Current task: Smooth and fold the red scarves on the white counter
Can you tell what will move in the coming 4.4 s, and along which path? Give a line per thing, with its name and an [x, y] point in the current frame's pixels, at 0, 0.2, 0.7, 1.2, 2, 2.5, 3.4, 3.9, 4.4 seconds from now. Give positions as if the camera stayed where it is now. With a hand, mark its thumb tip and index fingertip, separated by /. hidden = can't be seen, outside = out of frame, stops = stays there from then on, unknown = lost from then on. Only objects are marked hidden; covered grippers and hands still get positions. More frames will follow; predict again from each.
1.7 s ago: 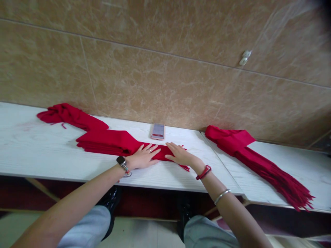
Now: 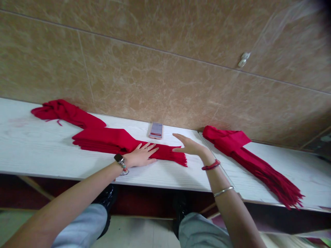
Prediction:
red fringed scarf: [127, 143] [127, 141] [139, 147] [162, 148] [162, 148] [137, 144] [139, 146] stops
left hand: [158, 161]/[159, 149] [153, 160]/[154, 145] [108, 140]/[105, 129] [127, 139]/[123, 123] [123, 142]/[120, 120] [53, 132]/[45, 114] [117, 142]/[124, 143] [114, 145]/[119, 147] [129, 147]/[133, 148]
right hand: [172, 151]/[171, 135] [153, 160]/[153, 143] [163, 163]/[162, 147] [187, 165]/[184, 149] [187, 165]/[184, 149] [187, 165]/[184, 150] [176, 158]/[170, 155] [180, 158]/[173, 156] [170, 158]/[164, 150]

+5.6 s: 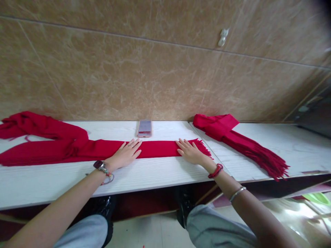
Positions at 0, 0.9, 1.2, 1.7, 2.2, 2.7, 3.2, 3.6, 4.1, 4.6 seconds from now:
red fringed scarf: [107, 149] [113, 149] [115, 149] [114, 149] [117, 151] [124, 153] [116, 153] [115, 153] [115, 153] [118, 153]
left hand: [139, 153]/[142, 143] [163, 154]/[164, 153] [162, 154]/[164, 154] [165, 154]/[167, 157] [167, 154]/[165, 144] [118, 154]/[116, 142] unknown
right hand: [180, 152]/[176, 147] [192, 153]/[186, 154] [193, 150]/[188, 152] [192, 151]/[190, 154] [175, 154]/[172, 145] [132, 154]/[132, 142] [128, 159]/[124, 154] [131, 158]/[124, 156] [126, 162]/[121, 155] [116, 161]/[118, 147]

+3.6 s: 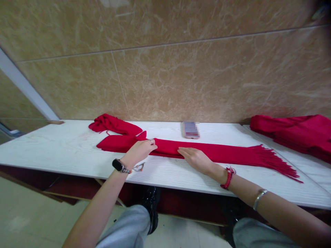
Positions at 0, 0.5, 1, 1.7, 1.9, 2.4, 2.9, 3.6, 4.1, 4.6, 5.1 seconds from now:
red fringed scarf: [170, 148] [170, 149] [171, 148] [173, 148] [172, 147] [166, 146] [165, 146] [164, 146] [165, 146] [175, 149] [183, 151]
left hand: [150, 149]/[155, 150] [157, 152]/[164, 149] [168, 152]/[168, 144] [165, 152]/[165, 142] [168, 150]/[168, 142] [214, 155]/[207, 145] unknown
right hand: [185, 155]/[177, 152] [180, 158]/[174, 151] [173, 156]/[172, 143] [217, 161]/[216, 149] [239, 162]/[237, 153] [226, 155]/[222, 146] unknown

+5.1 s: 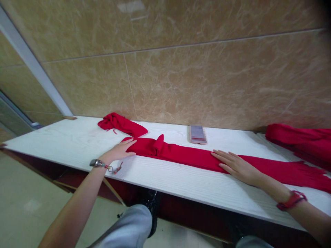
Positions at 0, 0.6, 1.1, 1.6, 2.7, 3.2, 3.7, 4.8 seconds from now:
red fringed scarf: [188, 156] [186, 156] [175, 154] [173, 154] [171, 154] [166, 154] [165, 155] [168, 154]
left hand: [136, 153]/[137, 141] [129, 145]/[123, 132] [112, 139]/[106, 124] [119, 145]/[108, 129] [97, 140]/[91, 129] [93, 142]/[89, 140] [98, 144]/[93, 137] [153, 154]/[155, 146]
right hand: [219, 166]/[210, 154] [197, 164]/[189, 151] [180, 166]/[174, 154] [180, 167]/[174, 155] [180, 167]/[175, 155] [185, 169]/[178, 157] [194, 172]/[186, 158] [180, 169]/[174, 156]

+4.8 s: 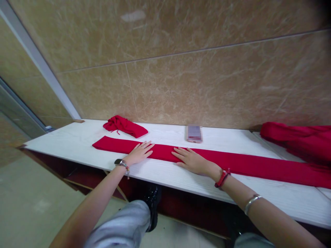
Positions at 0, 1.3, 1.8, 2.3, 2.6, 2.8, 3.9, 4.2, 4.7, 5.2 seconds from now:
left hand: [152, 152]/[155, 145] [161, 149]/[163, 143] [204, 154]/[202, 143] [193, 156]/[194, 147] [189, 155]/[191, 147] [194, 155]/[197, 149] [199, 158]/[202, 160] [197, 158]/[202, 161] [197, 157]/[203, 161] [193, 160]/[206, 161]
right hand: [176, 164]/[171, 153] [242, 162]/[233, 157] [232, 158]/[227, 147] [267, 166]/[258, 158] [286, 164]/[277, 157] [258, 159]/[251, 149] [238, 165]/[234, 167] [239, 166]/[236, 170] [244, 167]/[239, 170] [246, 170]/[236, 168]

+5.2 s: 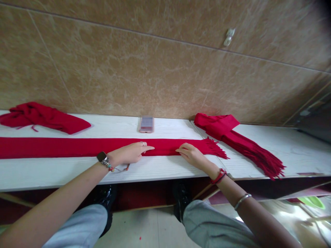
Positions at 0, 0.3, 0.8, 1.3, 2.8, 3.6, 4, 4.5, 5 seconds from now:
left hand: [140, 152]/[153, 151] [141, 152]/[154, 153] [154, 155]/[159, 153] [157, 157]/[159, 153] [146, 168]/[148, 154] [147, 170]/[146, 154] [148, 167]/[147, 153] [146, 150]/[145, 141] [160, 145]/[158, 137]
right hand: [180, 152]/[175, 152] [180, 151]/[176, 152] [170, 155]/[163, 151] [167, 155]/[163, 149] [157, 148]/[150, 145] [156, 141]/[148, 143] [156, 139]/[149, 137] [171, 146]/[167, 141] [188, 142]/[187, 135]

